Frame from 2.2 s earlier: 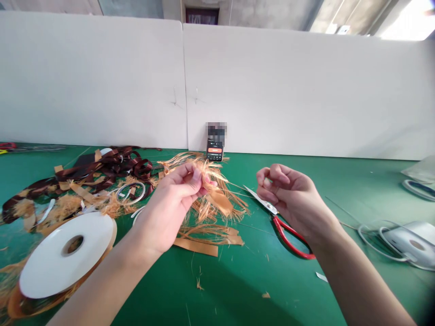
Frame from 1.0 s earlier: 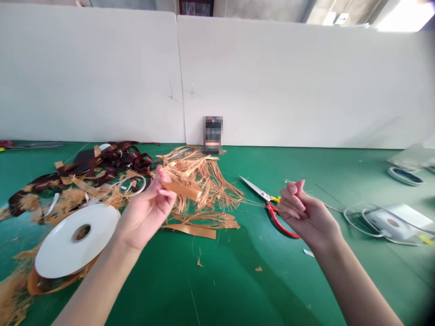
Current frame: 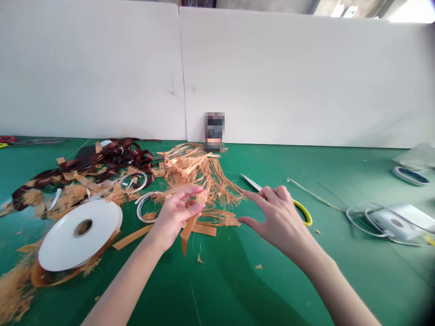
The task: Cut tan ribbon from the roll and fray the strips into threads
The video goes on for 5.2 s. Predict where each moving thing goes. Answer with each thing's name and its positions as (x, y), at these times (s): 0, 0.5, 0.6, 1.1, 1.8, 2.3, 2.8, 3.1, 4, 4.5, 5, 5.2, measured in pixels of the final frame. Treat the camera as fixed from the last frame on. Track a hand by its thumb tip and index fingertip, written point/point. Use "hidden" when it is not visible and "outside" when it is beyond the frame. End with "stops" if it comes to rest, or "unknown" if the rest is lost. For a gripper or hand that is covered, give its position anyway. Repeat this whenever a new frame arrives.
tan ribbon strip with frayed end: (191, 220) (206, 228) (208, 228) (208, 225) (216, 229) (210, 218) (210, 221) (209, 225) (212, 224) (212, 224) (211, 220) (210, 217)
left hand: (204, 205)/(201, 190) (218, 221)/(216, 198) (220, 222)/(217, 199) (217, 213)/(210, 203) (214, 213)/(208, 206) (209, 210)/(205, 204) (210, 212)/(204, 208) (212, 213)/(205, 205) (215, 215)/(209, 208) (216, 217)/(210, 210) (214, 213)/(207, 207) (211, 211)/(205, 205)
right hand: (241, 217)/(243, 192) (230, 195)/(227, 208) (225, 199)/(223, 213) (217, 209)/(216, 215) (216, 209)/(217, 217) (214, 214)/(212, 212) (214, 214)/(214, 217) (223, 208)/(227, 207) (221, 210)/(219, 215) (218, 208)/(218, 215) (222, 206)/(223, 214) (223, 206)/(224, 211)

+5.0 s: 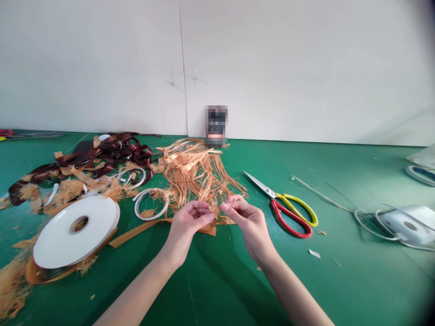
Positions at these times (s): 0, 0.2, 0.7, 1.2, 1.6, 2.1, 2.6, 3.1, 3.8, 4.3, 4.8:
tan ribbon strip with frayed end: (211, 220) (210, 217) (202, 212) (195, 218) (197, 226) (205, 205) (212, 199) (195, 182) (205, 188) (216, 191) (228, 199)
left hand: (214, 213)/(207, 206) (212, 210)/(205, 204) (201, 200)/(189, 201) (199, 203)/(195, 192) (210, 208)/(209, 199) (220, 192)/(217, 168) (248, 217)/(229, 170) (206, 185)/(195, 156) (210, 166)/(217, 157) (229, 171)/(224, 151) (241, 193)/(233, 163)
right hand: (223, 206)/(224, 213) (224, 205)/(225, 211) (239, 195)/(234, 192) (257, 246)/(262, 254) (377, 177)/(346, 215) (245, 257)/(253, 275) (283, 189)/(266, 214) (261, 262)/(245, 252) (304, 199)/(293, 170) (273, 160)/(272, 146) (244, 184)/(239, 192)

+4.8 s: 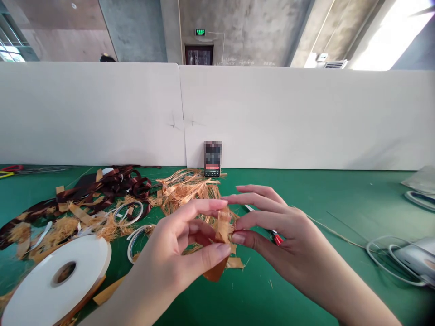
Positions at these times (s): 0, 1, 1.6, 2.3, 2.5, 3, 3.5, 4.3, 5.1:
tan ribbon strip with frayed end: (220, 246) (222, 247) (230, 245) (236, 249) (229, 247) (230, 254) (229, 254) (229, 253) (201, 253)
left hand: (231, 241)/(224, 206) (230, 243)/(224, 208) (228, 226)/(224, 210) (231, 228)/(223, 213) (230, 226)/(222, 212) (235, 234)/(229, 219) (234, 233)/(227, 217) (229, 234)/(233, 222) (212, 233)/(211, 223)
right hand: (235, 229)/(230, 238) (233, 233)/(230, 248) (236, 233)/(235, 250) (237, 227)/(241, 236) (250, 213)/(256, 217) (238, 236)/(236, 243) (245, 220)/(245, 232) (279, 185)/(279, 198) (298, 163)/(300, 194)

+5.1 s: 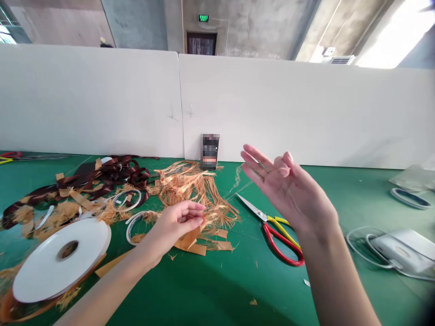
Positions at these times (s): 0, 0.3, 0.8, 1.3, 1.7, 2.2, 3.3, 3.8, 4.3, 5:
tan ribbon strip with frayed end: (194, 234) (194, 218) (201, 207) (204, 204) (207, 207) (208, 233) (174, 214) (180, 201) (176, 197) (175, 238)
left hand: (204, 216)/(205, 209) (200, 206)/(201, 198) (205, 204)/(204, 197) (202, 203)/(203, 197) (202, 208)/(205, 203) (190, 232)/(199, 238) (180, 230)/(184, 220) (194, 223)/(185, 202) (194, 228)/(180, 197) (180, 245)/(189, 241)
right hand: (282, 152)/(282, 180) (250, 175)/(240, 184) (269, 176)/(268, 198) (273, 164)/(276, 188) (281, 156)/(295, 168) (265, 168)/(285, 180) (251, 217)/(247, 199) (236, 258)/(226, 251) (243, 258)/(250, 231) (272, 214)/(267, 214)

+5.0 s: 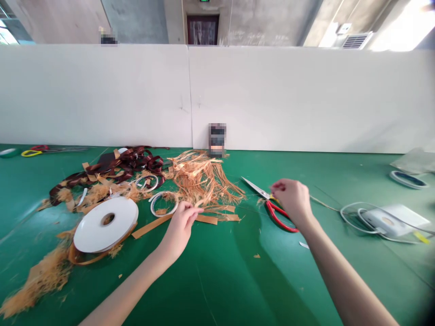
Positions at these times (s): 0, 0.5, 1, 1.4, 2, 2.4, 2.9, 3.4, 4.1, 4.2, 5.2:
tan ribbon strip with frayed end: (194, 208) (216, 218) (215, 178) (224, 183) (222, 191) (234, 188) (256, 183) (263, 180) (224, 188) (222, 187) hidden
left hand: (198, 213)/(205, 211) (222, 214)/(224, 213) (210, 181)/(213, 168) (196, 178)/(202, 175) (218, 191)/(212, 195) (191, 185)/(184, 195) (174, 180)/(170, 191) (169, 187)/(166, 184) (225, 195)/(226, 201) (217, 190)/(218, 199) (147, 189)/(144, 198)
right hand: (275, 190)/(270, 191) (164, 186)/(158, 160) (221, 168)/(225, 167) (226, 187)/(227, 194) (225, 193)/(230, 200) (240, 186)/(248, 197) (262, 180)/(261, 186) (272, 175)/(271, 181) (221, 192)/(225, 195) (227, 189)/(232, 193) unknown

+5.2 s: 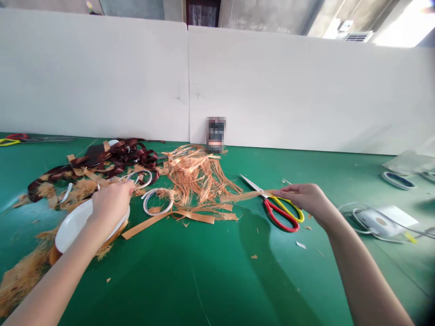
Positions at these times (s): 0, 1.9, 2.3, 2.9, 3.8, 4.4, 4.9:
tan ribbon strip with frayed end: hidden (290, 179) (297, 186) (236, 196) (227, 186) (227, 187) (233, 185)
left hand: (139, 187)/(135, 196) (139, 185)/(141, 189) (142, 184)/(132, 191) (216, 216)/(219, 196) (209, 205)/(219, 211) (214, 222)/(215, 235) (216, 242)/(205, 259)

